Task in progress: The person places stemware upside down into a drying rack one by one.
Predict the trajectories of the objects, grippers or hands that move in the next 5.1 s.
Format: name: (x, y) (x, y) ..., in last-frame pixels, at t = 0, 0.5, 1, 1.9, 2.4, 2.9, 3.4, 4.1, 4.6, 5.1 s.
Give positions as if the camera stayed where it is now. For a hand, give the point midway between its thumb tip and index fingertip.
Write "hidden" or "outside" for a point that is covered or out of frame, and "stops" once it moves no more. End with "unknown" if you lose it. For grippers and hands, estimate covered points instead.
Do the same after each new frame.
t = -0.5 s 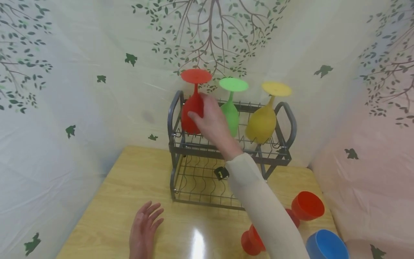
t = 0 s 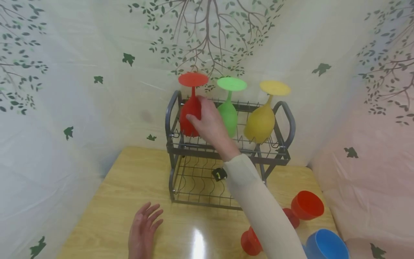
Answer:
red plastic wine glass: (253, 239) (253, 239) (253, 239) (253, 239) (253, 239) (253, 239) (253, 239) (275, 235) (262, 237) (244, 235)
left hand: (147, 208) (149, 209) (158, 205) (192, 205) (225, 215) (269, 233) (287, 248) (278, 247) (266, 248) (244, 233)
right hand: (192, 106) (196, 108) (216, 121) (271, 167) (289, 188) (308, 205) (317, 214) (320, 218) (307, 217) (293, 216)

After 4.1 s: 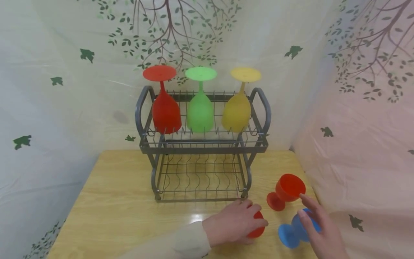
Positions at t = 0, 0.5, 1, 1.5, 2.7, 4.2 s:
red plastic wine glass: (254, 225) (239, 229) (221, 229) (212, 231) (198, 223) (210, 216)
left hand: (262, 235) (250, 237) (228, 226) (210, 219) (179, 216) (191, 214)
right hand: (300, 202) (287, 202) (274, 202) (261, 206) (246, 208) (217, 213)

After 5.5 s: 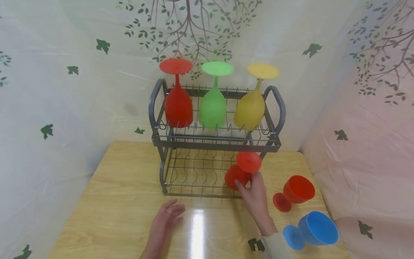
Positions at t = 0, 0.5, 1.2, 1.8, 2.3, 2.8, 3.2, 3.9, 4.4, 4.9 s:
blue plastic wine glass: (311, 231) (311, 231) (311, 231) (311, 231) (311, 231) (311, 231) (311, 231) (312, 230) (291, 225) (253, 218)
right hand: (241, 174) (239, 173) (246, 177) (267, 188) (305, 203) (333, 213) (335, 221) (323, 227) (302, 221) (259, 212)

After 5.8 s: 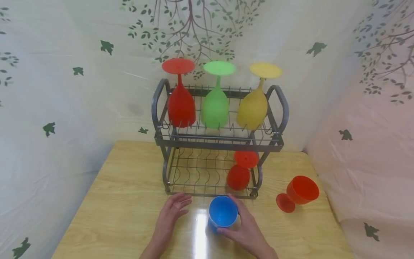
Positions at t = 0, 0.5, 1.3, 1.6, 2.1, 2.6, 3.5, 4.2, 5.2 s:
blue plastic wine glass: (222, 214) (223, 214) (226, 214) (227, 214) (220, 214) (211, 213) (209, 216) (213, 214) (216, 213)
left hand: (183, 198) (200, 197) (240, 219) (238, 222) (229, 214) (211, 207) (188, 206) (190, 206) (194, 207)
right hand: (223, 210) (232, 209) (272, 205) (274, 207) (273, 208) (268, 207) (262, 210) (241, 213) (218, 213)

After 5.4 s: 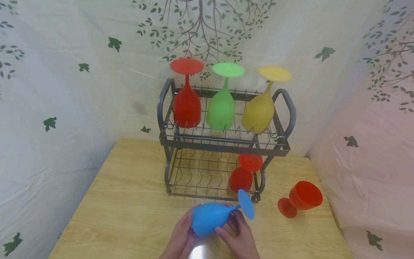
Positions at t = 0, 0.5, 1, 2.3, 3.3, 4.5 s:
blue plastic wine glass: (218, 215) (223, 201) (222, 184) (213, 173) stops
left hand: (197, 207) (184, 205) (172, 202) (165, 201) (167, 202) (179, 200)
right hand: (220, 214) (224, 200) (222, 185) (214, 172) (215, 174) (287, 198)

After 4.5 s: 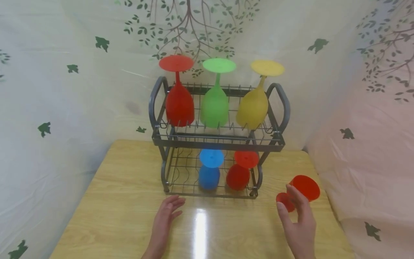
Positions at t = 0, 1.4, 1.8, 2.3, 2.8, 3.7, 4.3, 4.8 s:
red plastic wine glass: (299, 191) (300, 192) (298, 195) (284, 201) (254, 207) (225, 216) (215, 220) (217, 219)
left hand: (175, 200) (179, 200) (180, 198) (182, 199) (186, 201) (199, 205) (211, 216) (203, 214)
right hand: (284, 194) (306, 192) (302, 195) (287, 201) (255, 205) (223, 214) (213, 220) (225, 213)

